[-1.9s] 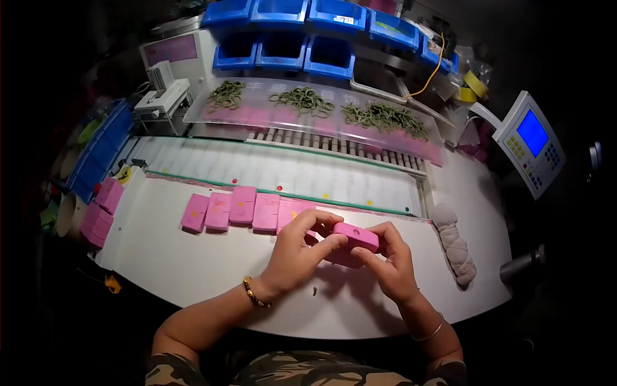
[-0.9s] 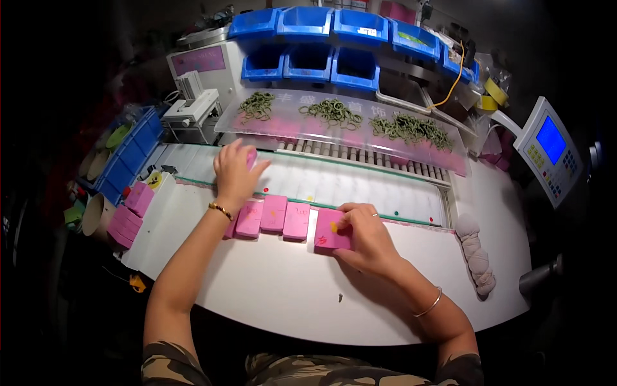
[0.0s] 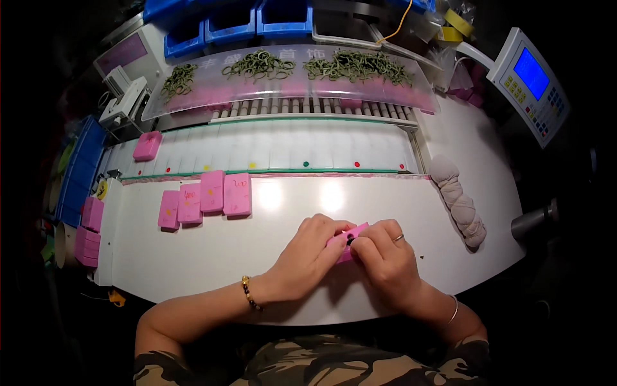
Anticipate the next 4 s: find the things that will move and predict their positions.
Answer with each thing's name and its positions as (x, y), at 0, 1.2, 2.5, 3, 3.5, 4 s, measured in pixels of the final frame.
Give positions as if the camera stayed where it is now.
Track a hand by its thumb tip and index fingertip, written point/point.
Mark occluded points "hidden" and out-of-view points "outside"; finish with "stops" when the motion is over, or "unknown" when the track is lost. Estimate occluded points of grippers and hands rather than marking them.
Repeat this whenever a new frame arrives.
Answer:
green wax pattern cluster: (350, 240) (337, 240) (350, 222) (354, 188) (337, 211) (329, 213)
left hand: (342, 241)/(347, 226) (329, 214)/(339, 215) (325, 208)/(324, 198) (322, 205)/(327, 191) (322, 209)/(328, 199) (320, 210)/(327, 202)
right hand: (362, 258)/(357, 246) (353, 233)/(347, 222) (360, 221)/(368, 213) (368, 175)/(373, 169) (346, 199)/(350, 192) (340, 206)/(344, 197)

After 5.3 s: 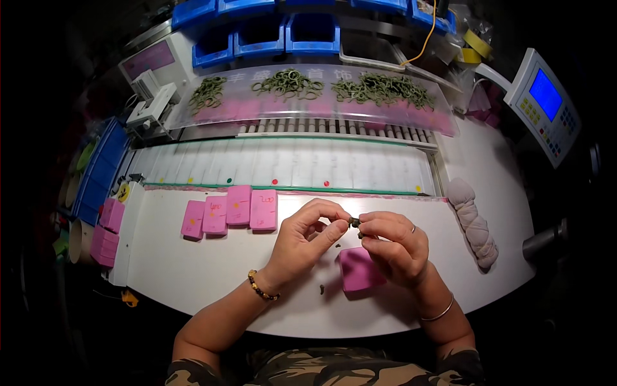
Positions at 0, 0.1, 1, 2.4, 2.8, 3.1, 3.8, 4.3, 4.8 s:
green wax pattern cluster: (355, 225) (353, 225) (356, 232) (358, 232) (363, 220) (359, 208) (336, 213) (343, 218) (345, 223)
left hand: (340, 225)/(346, 220) (340, 226)/(344, 221) (341, 233)/(347, 226) (338, 228)/(345, 225) (336, 223)/(340, 217) (344, 233)/(346, 212) (339, 223)/(345, 223) (344, 226)/(347, 227) (347, 236)/(348, 237)
right hand: (364, 241)/(368, 240) (363, 242)/(367, 241) (367, 224)/(375, 210) (367, 221)/(366, 208) (374, 208)/(369, 202) (375, 207)/(372, 201) (356, 230)/(357, 225) (353, 229)/(349, 218) (355, 228)/(352, 225)

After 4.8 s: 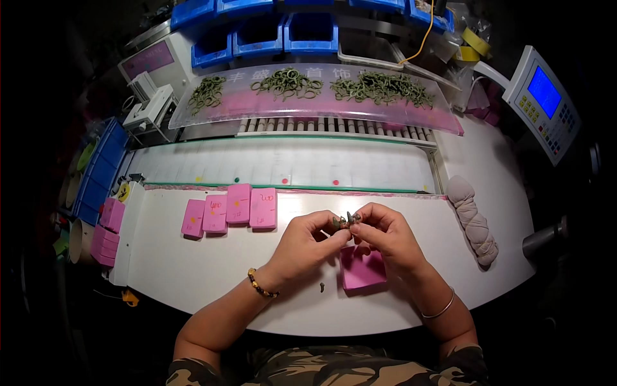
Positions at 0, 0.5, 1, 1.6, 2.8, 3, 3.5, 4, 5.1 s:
square pink rubber mold with blue cavity: (363, 268) (363, 268) (363, 268) (363, 268) (364, 252) stops
green wax pattern cluster: (345, 221) (356, 208) (359, 241) hidden hidden hidden hidden hidden hidden
gray cloth powder pouch: (472, 221) (472, 221) (472, 221) (472, 221) (472, 221) (472, 221) (472, 221) (463, 197) (416, 284)
left hand: (347, 234)/(348, 235) (350, 227)/(353, 229) (345, 247)/(351, 254) (343, 246)/(340, 246) (353, 219)/(353, 210) (355, 250)/(357, 228) (351, 300)/(348, 211) (354, 300)/(338, 205) (358, 298)/(348, 205)
right hand: (355, 225)/(352, 223) (360, 213)/(356, 214) (362, 244)/(355, 238) (445, 141)/(444, 141) (382, 293)/(379, 283) (378, 299)/(376, 293) (427, 240)/(431, 209) (460, 205)/(483, 161) (396, 303)/(375, 284)

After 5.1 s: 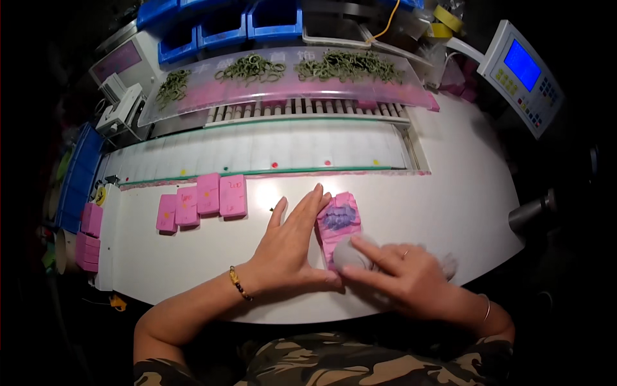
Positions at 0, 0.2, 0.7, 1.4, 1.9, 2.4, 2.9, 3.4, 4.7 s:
square pink rubber mold with blue cavity: (340, 236) (337, 238) (345, 240) (347, 225) (331, 206) (306, 219) (310, 213) (310, 214) (163, 142)
gray cloth powder pouch: (395, 262) (399, 249) (435, 238) stops
left hand: (338, 281)/(316, 186) (338, 281)/(318, 187) (336, 277)/(321, 196) (329, 232)/(327, 194) (327, 217)/(309, 175) (323, 229)/(323, 199) (317, 225)/(311, 194) (315, 223)/(313, 194) (183, 147)/(167, 142)
right hand: (377, 284)/(351, 266) (391, 278)/(366, 258) (399, 252)/(393, 198) (353, 235)/(360, 213) (348, 212)/(353, 190) (337, 227)/(338, 198) (340, 225)/(341, 193) (339, 224)/(339, 191) (248, 220)/(241, 164)

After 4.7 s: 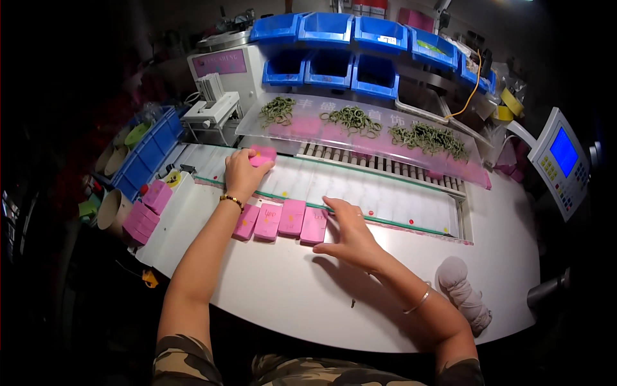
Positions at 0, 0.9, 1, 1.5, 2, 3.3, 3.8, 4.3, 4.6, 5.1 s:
narrow pink rubber mold marked 200: (313, 225) (386, 241) (389, 244) (395, 234) (393, 252) (359, 258) (367, 281) (374, 269) (374, 273) (369, 279)
green wax ring: hidden hidden hidden (408, 237) hidden (394, 235) (389, 236) (389, 244) (391, 247) (403, 244)
left hand: (269, 165)/(254, 156) (389, 254)/(395, 222) (391, 269)/(398, 221) (387, 243)/(385, 199) (391, 250)/(384, 226) (349, 203)/(363, 225) (385, 246)/(389, 250) (378, 248)/(380, 244) (378, 249)/(381, 245) (383, 250)/(384, 251)
right hand: (318, 248)/(327, 199) (382, 272)/(400, 218) (379, 265)/(395, 224) (420, 233)/(426, 205) (407, 245)/(400, 223) (405, 242)/(415, 236) (392, 256)/(399, 253) (391, 257)/(391, 256) (383, 264)/(388, 239) (400, 253)/(399, 233)

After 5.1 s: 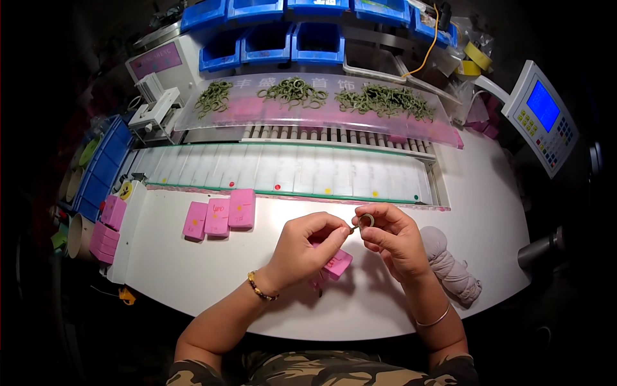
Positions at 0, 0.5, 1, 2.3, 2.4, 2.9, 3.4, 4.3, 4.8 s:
narrow pink rubber mold marked 200: (333, 265) (325, 275) (329, 268) (335, 270) (334, 273) (336, 266) (332, 264) (290, 250) (223, 180)
green wax ring: (365, 222) (359, 225) (355, 219) (359, 226) (358, 223) (361, 225) (371, 217) (328, 201) (242, 126)
left hand: (343, 232)/(345, 232) (344, 232)/(347, 241) (342, 227)/(345, 234) (349, 236)/(350, 234) (349, 237)/(349, 236) (347, 238)/(347, 229) (324, 221)/(335, 216) (315, 212)/(315, 216) (232, 142)/(230, 142)
right hand: (363, 233)/(359, 211) (361, 234)/(351, 213) (364, 225)/(352, 213) (360, 231)/(368, 205) (363, 227)/(367, 202) (357, 234)/(357, 227) (366, 225)/(365, 223) (363, 224)/(357, 210) (362, 225)/(356, 215)

